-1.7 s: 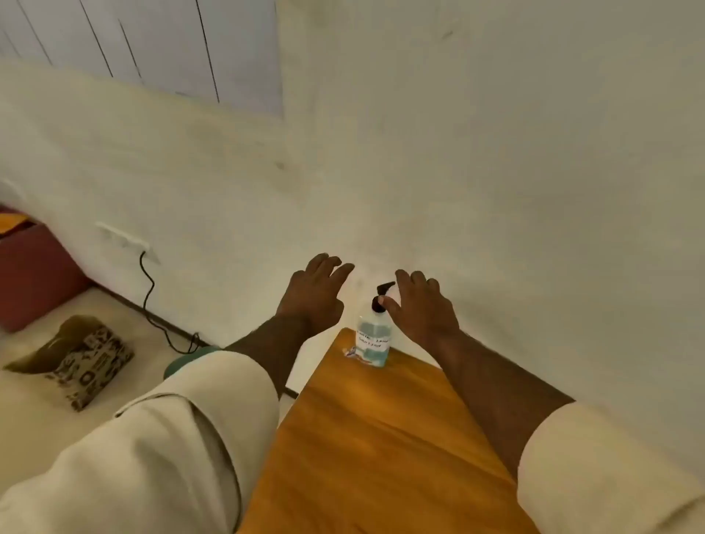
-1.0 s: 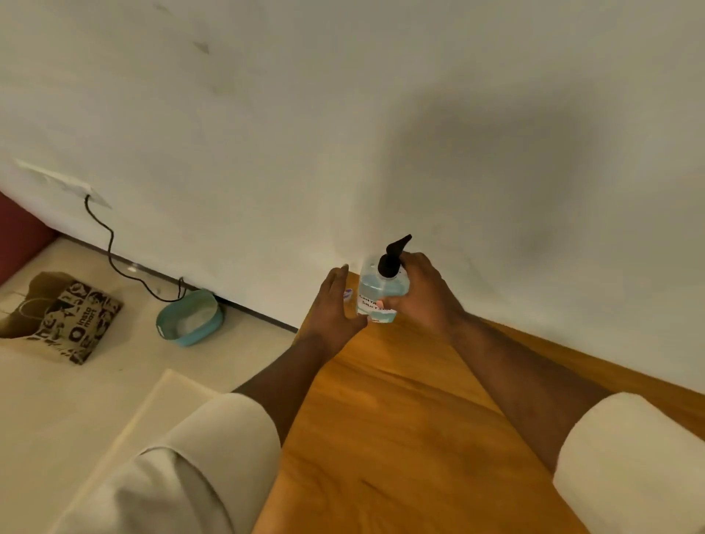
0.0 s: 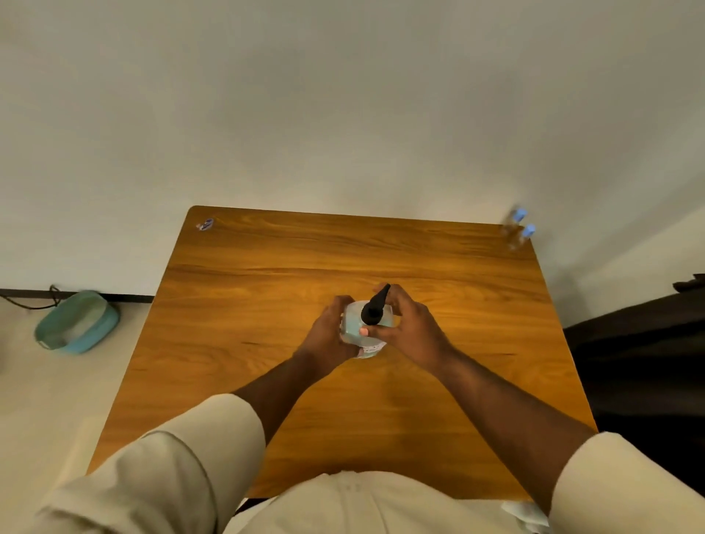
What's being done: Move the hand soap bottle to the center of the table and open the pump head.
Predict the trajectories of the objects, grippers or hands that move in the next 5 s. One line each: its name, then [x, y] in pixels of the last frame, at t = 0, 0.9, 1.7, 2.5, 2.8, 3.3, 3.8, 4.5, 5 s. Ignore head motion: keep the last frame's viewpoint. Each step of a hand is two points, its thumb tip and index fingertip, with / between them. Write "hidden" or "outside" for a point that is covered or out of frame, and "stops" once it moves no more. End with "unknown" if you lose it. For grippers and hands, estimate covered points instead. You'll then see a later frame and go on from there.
black pump head with white tube: [372, 312] [369, 309] [369, 308] [367, 306] [369, 304] [375, 257] [385, 243] [412, 218] [314, 271]
left hand: [364, 352]/[354, 305] [365, 348]/[355, 297] [366, 347]/[354, 292] [364, 347]/[353, 292] [364, 348]/[357, 293] [363, 349]/[354, 295] [362, 348]/[353, 294] [364, 345]/[355, 296] [279, 359]/[258, 301]
right hand: [357, 332]/[371, 294] [358, 339]/[371, 292] [356, 328]/[369, 280] [363, 321]/[363, 253] [354, 321]/[366, 258] [365, 281]/[365, 254] [368, 263]/[372, 235] [393, 233]/[403, 203] [300, 286]/[302, 269]

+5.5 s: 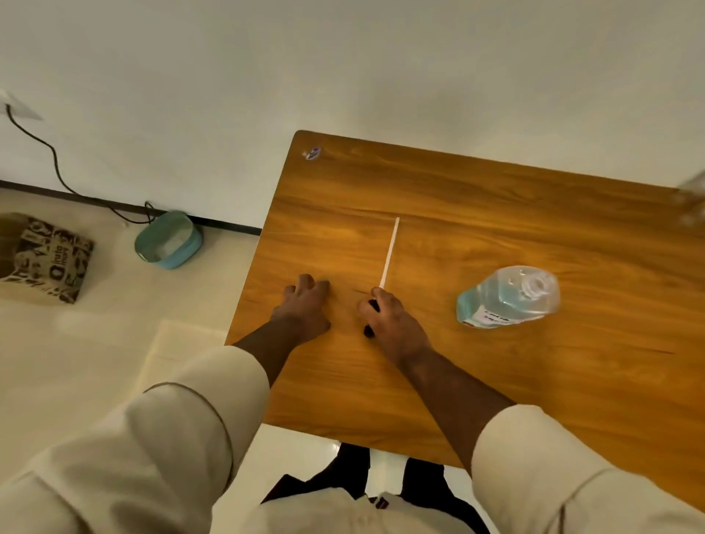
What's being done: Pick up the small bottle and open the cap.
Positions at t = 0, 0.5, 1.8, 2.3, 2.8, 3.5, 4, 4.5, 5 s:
small clear bottle: [692, 216] [692, 216] [692, 216] [701, 218] [649, 320] [618, 353] [630, 335] [620, 337] [611, 334]
small blue cap: outside outside outside outside [698, 312] outside outside outside outside
left hand: [324, 324]/[326, 284] [342, 303]/[340, 270] [682, 277]/[670, 234] [659, 281]/[632, 250] [690, 348]/[656, 300] [669, 382]/[651, 362] [667, 350]/[658, 340] [660, 358]/[647, 339] [632, 359]/[634, 337]
right hand: [374, 320]/[361, 304] [402, 299]/[376, 276] outside outside outside/[697, 304] outside/[691, 375] outside/[691, 331] [704, 354]/[694, 323] outside

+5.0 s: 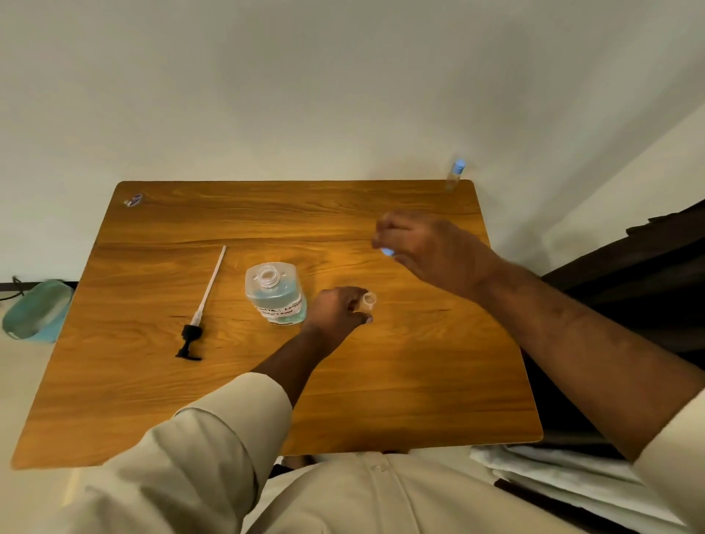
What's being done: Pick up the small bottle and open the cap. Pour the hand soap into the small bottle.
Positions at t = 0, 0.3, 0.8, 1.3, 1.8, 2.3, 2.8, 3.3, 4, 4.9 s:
small blue cap: [387, 251] [406, 280] [394, 298] stops
small clear bottle: [452, 181] [452, 181] [452, 181] [452, 181] [452, 181] [453, 198] [425, 291] [369, 337] [364, 332] [366, 332]
small blue cap: [458, 167] [458, 167] [458, 167] [458, 167] [460, 176] [462, 186] [442, 276] [381, 323] hidden [397, 326]
left hand: [371, 319]/[372, 302] [373, 300]/[371, 282] [365, 309]/[364, 284] [419, 258]/[412, 226] [429, 270]/[424, 229] [429, 270]/[425, 228] [442, 297]/[441, 277] [370, 349]/[369, 320] [365, 352]/[363, 326] [373, 341]/[364, 328]
right hand: [394, 258]/[373, 245] [401, 288]/[398, 272] [391, 301]/[391, 287] [445, 243]/[446, 234] [461, 178]/[449, 158] [459, 188]/[458, 180] [435, 285]/[436, 279] [375, 366]/[342, 315] [380, 332]/[346, 322] [395, 331]/[395, 320]

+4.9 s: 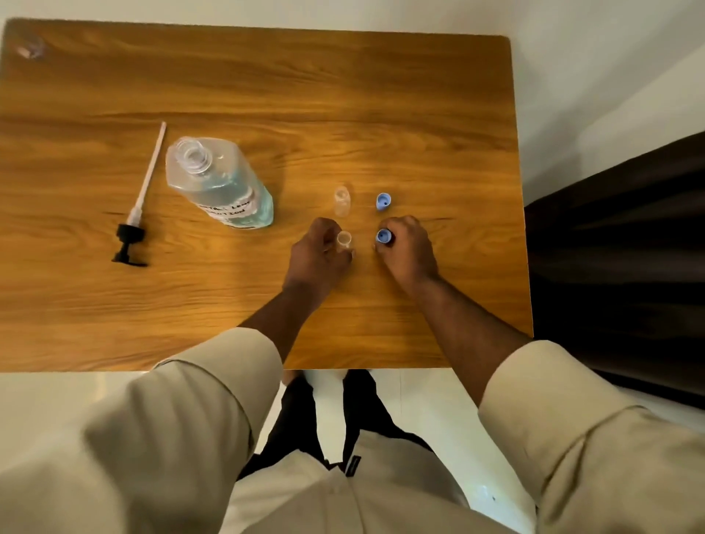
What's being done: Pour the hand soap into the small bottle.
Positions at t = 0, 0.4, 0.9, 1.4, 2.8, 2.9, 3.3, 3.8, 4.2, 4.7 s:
clear hand soap bottle: [220, 185] [220, 185] [223, 183] [211, 154] outside outside outside hidden hidden hidden
small clear bottle: [344, 241] [312, 241] [93, 166] outside hidden hidden hidden hidden hidden hidden
left hand: [351, 252]/[340, 236] [327, 251]/[313, 233] [126, 192]/[90, 142] [27, 151]/outside unknown
right hand: [380, 242]/[382, 228] [367, 230]/[386, 210] [179, 211]/[217, 120] [143, 171]/[161, 92] unknown

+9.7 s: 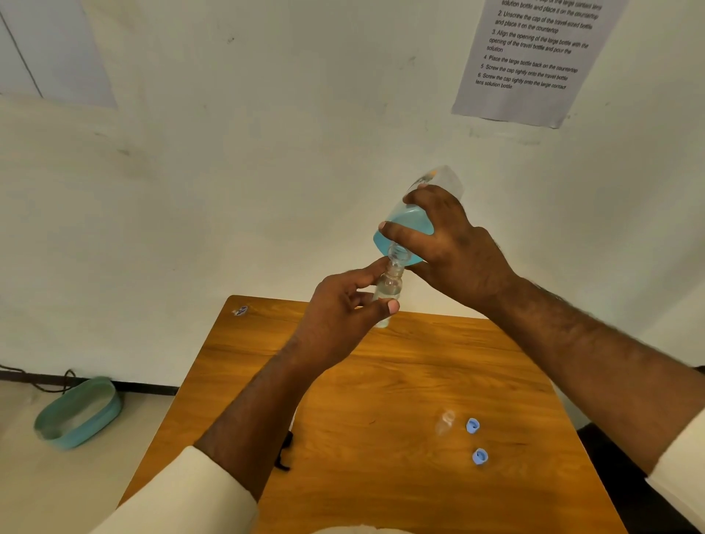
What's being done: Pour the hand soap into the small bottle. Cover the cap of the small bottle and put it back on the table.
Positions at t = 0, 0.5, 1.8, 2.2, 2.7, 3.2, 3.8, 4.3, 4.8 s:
clear hand soap bottle: [415, 215] [416, 214] [380, 333] [374, 401] stops
small clear bottle: [388, 291] [388, 291] [357, 341] [354, 381] [407, 399] [457, 423] [483, 411] [493, 409] [480, 401]
small blue cap: [479, 456] [479, 456] [479, 456] [479, 456] [484, 463] [487, 469] [550, 392] [541, 399] [532, 388]
left hand: [396, 300]/[391, 254] [396, 299]/[391, 255] [363, 359]/[359, 325] [363, 397]/[359, 371] [416, 418]/[414, 391] [468, 440]/[460, 414] [495, 429]/[488, 397] [504, 424]/[498, 386] [491, 412]/[481, 376]
right hand: [413, 266]/[393, 227] [413, 265]/[393, 226] [362, 357]/[370, 309] [357, 409]/[379, 366] [436, 438]/[435, 422] [481, 472]/[472, 467] [516, 400]/[510, 371] [513, 401]/[494, 377] [503, 393]/[476, 350]

